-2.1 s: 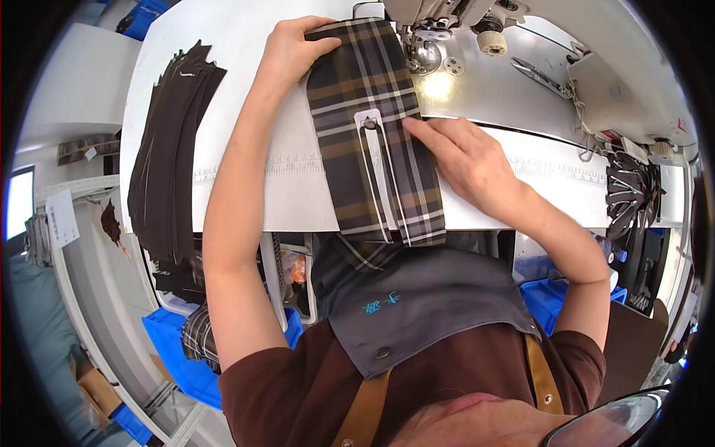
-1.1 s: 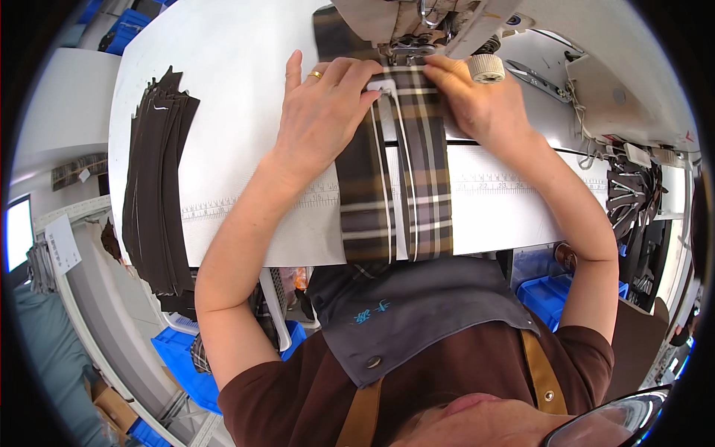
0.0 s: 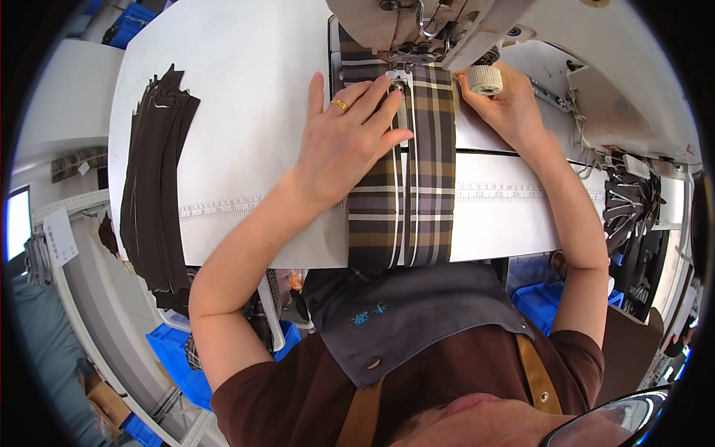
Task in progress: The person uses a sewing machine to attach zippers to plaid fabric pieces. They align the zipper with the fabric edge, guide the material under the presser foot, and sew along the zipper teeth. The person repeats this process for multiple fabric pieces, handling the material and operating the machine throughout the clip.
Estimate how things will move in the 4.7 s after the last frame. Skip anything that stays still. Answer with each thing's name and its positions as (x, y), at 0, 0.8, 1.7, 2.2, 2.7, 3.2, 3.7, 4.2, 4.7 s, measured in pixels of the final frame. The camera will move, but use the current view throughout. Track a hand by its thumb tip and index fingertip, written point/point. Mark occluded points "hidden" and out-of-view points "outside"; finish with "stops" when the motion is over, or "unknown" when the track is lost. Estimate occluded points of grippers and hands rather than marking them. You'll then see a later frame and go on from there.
plaid fabric panel: (400, 143) (405, 146) (358, 134) (360, 131) (390, 145) (397, 158) (397, 158) (402, 153) (405, 156)
brown metal-toothed zipper: hidden hidden hidden hidden (593, 242) (508, 187) (432, 214) (435, 209) (397, 274)
left hand: (397, 135)/(397, 96) (405, 138)/(401, 98) (387, 247)/(429, 220) (391, 247)/(432, 219) (460, 286)/(493, 232) (434, 307)/(442, 292) (409, 305)/(415, 307) (389, 122)/(394, 94) (381, 119)/(391, 97)
right hand: (465, 82)/(466, 77) (477, 71)/(480, 67) (641, 190)/(643, 183) (643, 186)/(647, 181) (601, 235)/(609, 232) (517, 168)/(515, 150) (440, 193)/(416, 167) (448, 199)/(420, 173) (415, 281)/(398, 268)

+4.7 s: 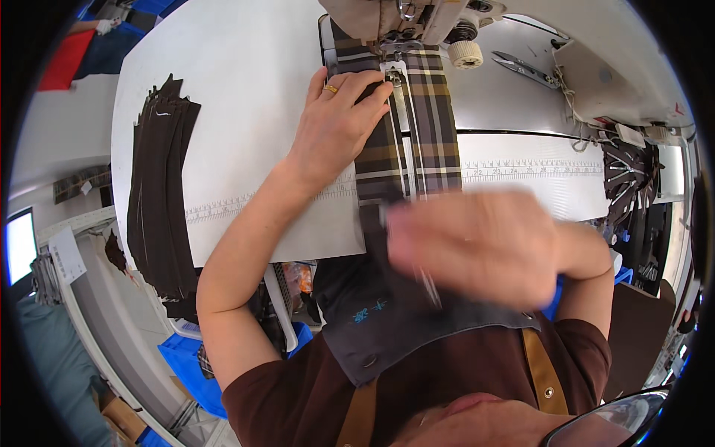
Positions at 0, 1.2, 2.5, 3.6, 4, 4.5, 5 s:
plaid fabric panel: (404, 145) (407, 144) (402, 120) (397, 135) (400, 136) (417, 148) (423, 160)
brown metal-toothed zipper: (404, 248) (417, 160) (419, 150) (411, 155) (415, 155) (415, 160) (411, 160)
dark brown fabric strip: hidden hidden hidden (224, 234) (309, 248) (365, 204) (362, 184)
left hand: (378, 109)/(386, 87) (377, 106)/(388, 88) (176, 135)/(162, 133) (287, 215)/(281, 203) (291, 255)/(326, 230) (351, 131)/(383, 101) (356, 117)/(389, 81)
right hand: (424, 256)/(405, 240) (419, 105)/(408, 88) (417, 106)/(411, 82) (409, 107)/(405, 84) (411, 105)/(406, 79) (409, 108)/(406, 81) (410, 110)/(401, 82)

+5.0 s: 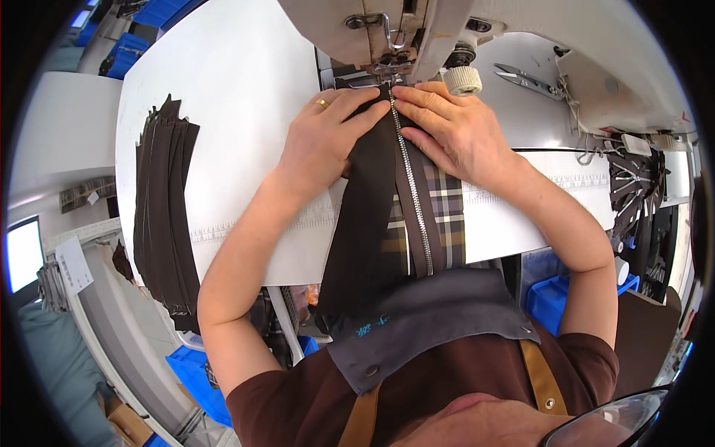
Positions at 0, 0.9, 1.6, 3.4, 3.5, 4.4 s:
left hand: (354, 139)/(386, 101) (351, 149)/(393, 110) (345, 144)/(392, 102) (342, 142)/(390, 96) (340, 142)/(390, 94) (358, 150)/(398, 105)

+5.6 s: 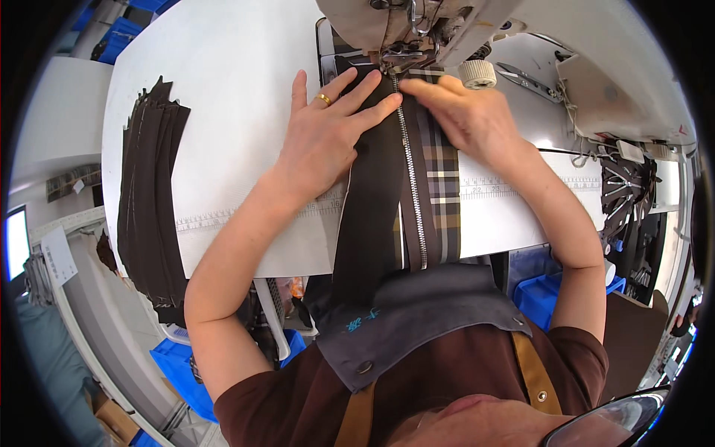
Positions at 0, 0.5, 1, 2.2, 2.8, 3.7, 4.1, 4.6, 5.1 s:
plaid fabric panel: (425, 165) (426, 159) (427, 177) (435, 183) (434, 193) (427, 176) (425, 174) (422, 162) (417, 142)
brown metal-toothed zipper: (412, 173) (411, 168) (409, 169) (421, 188) (415, 198) (405, 173) (407, 168) (404, 157) (400, 114)
dark brown fabric strip: (370, 192) (372, 199) (376, 191) (380, 198) (380, 203) (380, 194) (380, 181) (379, 174) (377, 137)
left hand: (340, 137)/(397, 96) (357, 176)/(398, 148) (378, 256)/(385, 227) (382, 257)/(396, 233) (380, 259)/(397, 235) (372, 146)/(379, 116) (383, 134)/(376, 100) (383, 142)/(387, 102) (379, 133)/(384, 103)
right hand: (431, 103)/(416, 85) (486, 104)/(484, 93) (437, 260)/(418, 252) (434, 264)/(414, 251) (425, 280)/(416, 270) (432, 266)/(411, 248) (432, 262)/(412, 247) (424, 257)/(409, 227) (423, 208)/(407, 175)

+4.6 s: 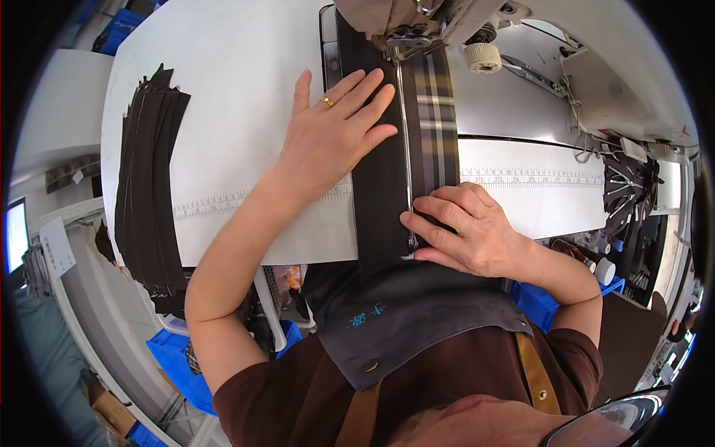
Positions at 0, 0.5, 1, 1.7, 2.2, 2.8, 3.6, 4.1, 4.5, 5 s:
plaid fabric panel: (425, 151) (419, 130) (404, 143) (401, 125) (400, 123) (397, 124) (389, 113) stops
brown metal-toothed zipper: (406, 145) (403, 103) (399, 78) (400, 66) stops
dark brown fabric strip: (380, 162) (378, 125) (361, 67) (358, 45) (359, 41) (356, 44) (358, 54) (360, 52) (358, 58) (360, 63)
left hand: (385, 130)/(390, 90) (381, 121)/(387, 91) (387, 114)/(395, 83) (373, 88)/(390, 71) (379, 81)/(391, 71) (373, 82)/(382, 68) (379, 66)/(380, 59) (375, 63)/(374, 60) (376, 69)/(375, 65) (379, 71)/(380, 68)
right hand: (424, 248)/(410, 217) (424, 198)/(409, 163) (416, 130)/(403, 98) (426, 100)/(405, 80) (421, 50)/(409, 60) (415, 85)/(408, 66) (407, 166)/(402, 149) (415, 174)/(405, 158) (407, 177)/(400, 158) (406, 176)/(402, 157)

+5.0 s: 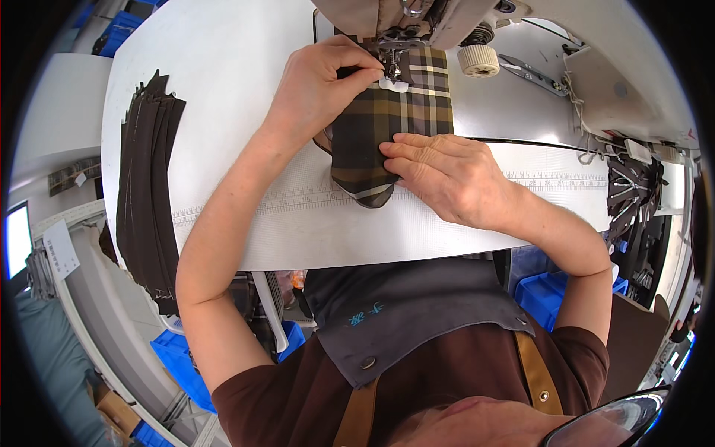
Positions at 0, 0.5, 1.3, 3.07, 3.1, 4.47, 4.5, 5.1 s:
plaid fabric panel: (389, 115) (393, 127) (389, 125) (392, 111) (393, 110) (340, 171) (339, 170) (361, 167)
brown metal-toothed zipper: (393, 67) (396, 71) (394, 66) hidden hidden (362, 202) (363, 199) (391, 184)
dark brown fabric strip: (355, 65) (357, 48) (354, 47) (350, 39) (351, 37) (392, 198) (392, 197) (424, 195)
left hand: (374, 73)/(376, 70) (364, 86)/(381, 77) (356, 88)/(376, 80) (349, 77)/(371, 67) (349, 78)/(370, 66) (351, 311)/(367, 260) (352, 292)/(370, 245) (402, 253)/(427, 224)
right hand: (404, 181)/(399, 162) (410, 79)/(394, 62) (425, 97)/(398, 81) (428, 80)/(397, 65) (430, 78)/(399, 64) (424, 52)/(428, 31) (424, 52)/(425, 30) (396, 145)/(388, 136)

